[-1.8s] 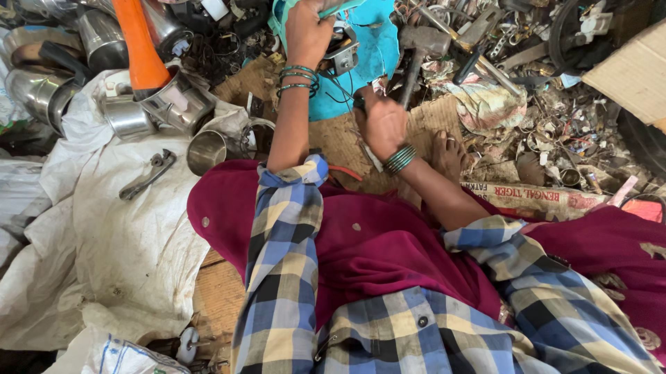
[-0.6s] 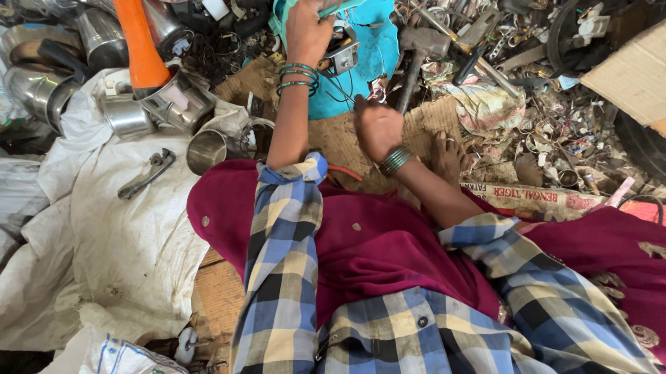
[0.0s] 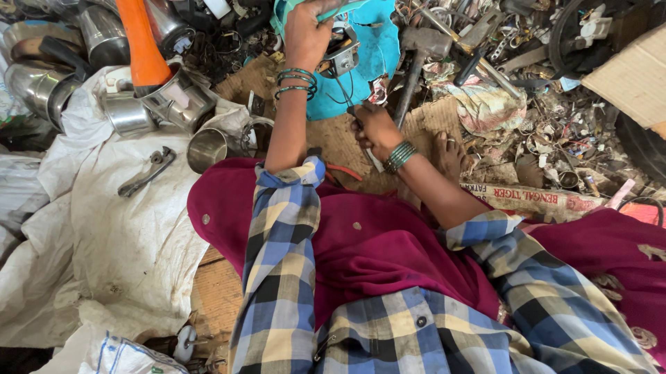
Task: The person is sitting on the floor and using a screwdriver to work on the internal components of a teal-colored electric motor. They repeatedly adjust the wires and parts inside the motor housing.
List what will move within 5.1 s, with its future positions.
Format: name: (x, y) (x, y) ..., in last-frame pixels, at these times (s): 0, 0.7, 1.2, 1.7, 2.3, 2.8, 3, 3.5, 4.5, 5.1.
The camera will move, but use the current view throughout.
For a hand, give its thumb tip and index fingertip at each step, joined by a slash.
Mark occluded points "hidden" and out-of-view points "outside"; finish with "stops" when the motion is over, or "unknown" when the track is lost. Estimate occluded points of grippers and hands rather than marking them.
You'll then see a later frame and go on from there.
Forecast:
teal motor housing: (347, 50) (348, 52) (344, 50) (345, 46) (344, 52) (338, 54) (335, 57) (333, 56) (332, 62) (341, 56)
black-handled screwdriver: (353, 109) (360, 105) (363, 103) (366, 99) (365, 102) (384, 76) (371, 62) (361, 62) hidden (369, 124)
left hand: (332, 16)/(335, 0) (332, 17)/(324, 5) (329, 18)/outside (331, 7)/outside (328, 17)/outside (339, 32)/(334, 9) (341, 33)/(337, 14) (343, 19)/(334, 8) (344, 13)/outside (339, 31)/(340, 3)
right hand: (356, 109)/(353, 115) (359, 112)/(353, 110) (362, 113)/(365, 108) (360, 108)/(376, 102) (362, 113)/(374, 113) (385, 89)/(386, 71) (377, 76)/(372, 56) (370, 73)/(365, 60) (327, 69)/(335, 72) (377, 139)/(376, 121)

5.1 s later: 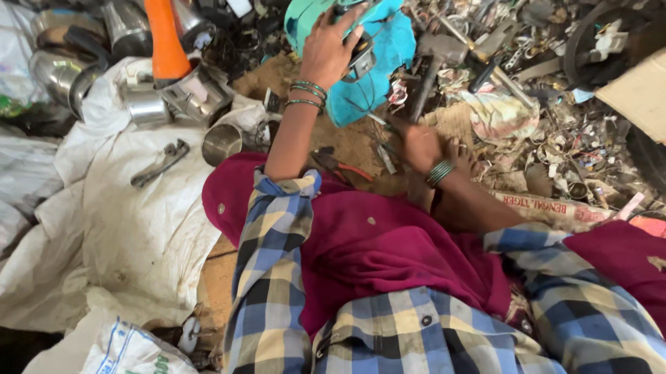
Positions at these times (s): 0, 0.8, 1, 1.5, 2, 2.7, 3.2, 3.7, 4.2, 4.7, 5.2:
teal motor housing: (360, 54) (365, 46) (366, 45) (342, 55) (327, 63) (331, 60) (336, 55) stops
black-handled screwdriver: (383, 123) (365, 109) (420, 82) (411, 88) (409, 85) (400, 80) (405, 57) (391, 108) (402, 78) (394, 48) (389, 45)
right hand: (390, 138)/(390, 120) (377, 116)/(377, 111) (415, 99)/(427, 90) (413, 104)/(421, 91) (415, 93)/(416, 79) (406, 92)/(408, 74) (419, 70)/(430, 53) (401, 109)/(414, 93) (408, 94)/(407, 74) (403, 61)/(403, 42) (401, 55)/(402, 39)

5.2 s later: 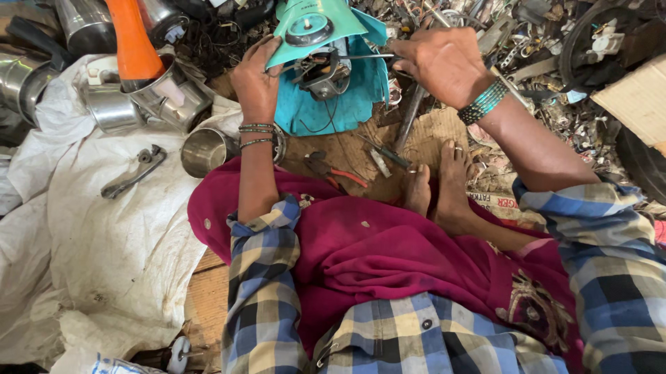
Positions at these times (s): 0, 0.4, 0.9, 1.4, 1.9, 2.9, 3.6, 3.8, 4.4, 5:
teal motor housing: (326, 62) (326, 64) (327, 60) (324, 64) (332, 61) (333, 64) (341, 64) (338, 66) (349, 61) (361, 58)
black-handled screwdriver: (385, 56) (382, 59) (380, 74) (379, 87) (381, 99) (382, 102) (394, 104) (396, 106) (394, 98) (398, 96)
left hand: (280, 58)/(276, 36) (281, 55)/(277, 36) (285, 56)/(280, 37) (281, 63)/(278, 41) (326, 77)/(286, 35) (329, 82)/(329, 39) (348, 69)/(334, 31) (331, 56)/(322, 20) (342, 31)/(331, 2) (353, 30)/outside
right hand: (398, 66)/(398, 50) (393, 68)/(397, 56) (370, 52)/(392, 43) (382, 96)/(397, 85) (380, 108)/(389, 105) (383, 104)/(389, 107) (397, 111)/(400, 101) (402, 116)/(405, 98) (396, 110)/(399, 92) (399, 107)/(401, 90)

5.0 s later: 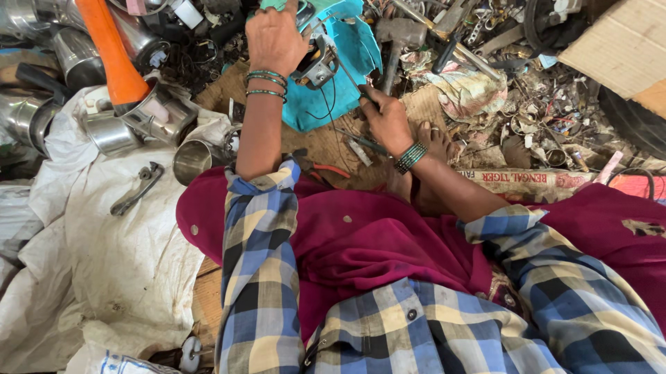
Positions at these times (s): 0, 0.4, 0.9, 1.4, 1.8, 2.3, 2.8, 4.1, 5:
right hand: (362, 101)/(363, 84) (362, 101)/(363, 85) (361, 92)/(359, 87) (363, 103)/(363, 81) (366, 91)/(368, 72) (365, 98)/(366, 82) (364, 99)/(362, 83) (361, 99)/(363, 84) (352, 88)/(350, 92)

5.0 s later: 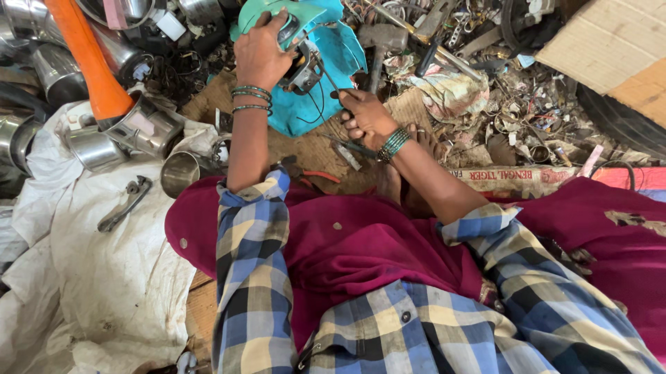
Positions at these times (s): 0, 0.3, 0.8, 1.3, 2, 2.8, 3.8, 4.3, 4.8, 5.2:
black-handled screwdriver: (338, 91) (337, 89) (340, 87) (347, 84) (352, 88) (347, 90) (345, 88) (345, 85) (347, 79) (355, 79)
left hand: (293, 48)/(283, 8) (292, 54)/(281, 11) (292, 51)/(282, 7) (291, 40)/(276, 6) (288, 40)/(274, 9) (287, 42)/(273, 9) (289, 43)/(276, 10) (290, 53)/(281, 11) (288, 50)/(274, 12) (276, 44)/(262, 13)
right hand: (340, 95)/(338, 98) (337, 94)/(333, 92) (351, 112)/(347, 85) (348, 90)/(350, 86) (356, 82)/(358, 91) (348, 100)/(353, 88) (346, 89)/(351, 85) (343, 93)/(348, 89) (355, 97)/(353, 78) (360, 93)/(358, 79)

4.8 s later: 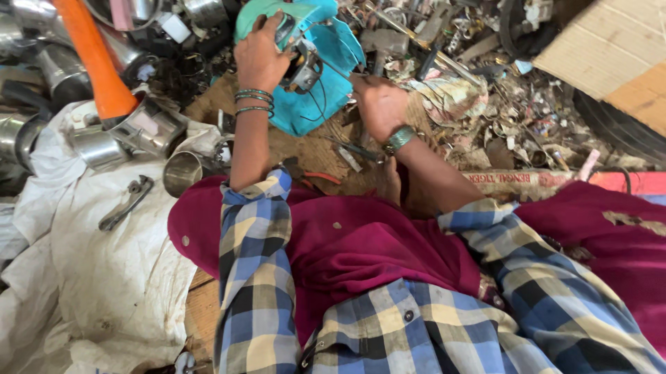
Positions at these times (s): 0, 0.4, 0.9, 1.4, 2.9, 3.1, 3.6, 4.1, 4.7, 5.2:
teal motor housing: (304, 62) (298, 63) (270, 72) (273, 76) (281, 75) stops
black-handled screwdriver: (349, 79) (356, 80) (350, 91) (343, 99) (340, 105) (340, 106) (341, 105) (342, 96) (338, 91) (344, 104)
left hand: (290, 50)/(277, 13) (278, 43)/(266, 13) (225, 78)/(207, 56) (233, 77)/(214, 58) (249, 74)/(228, 53) (250, 74)/(230, 53) (251, 73)/(230, 53) (254, 72)/(234, 54) (255, 76)/(235, 55) (250, 78)/(230, 54)
right hand: (356, 97)/(354, 78) (360, 93)/(359, 80) (359, 102)/(359, 86) (351, 112)/(347, 94) (346, 117)/(341, 104) (345, 118)/(341, 102) (348, 113)/(344, 101) (348, 102)/(345, 96) (341, 104)/(338, 88) (349, 118)/(352, 98)

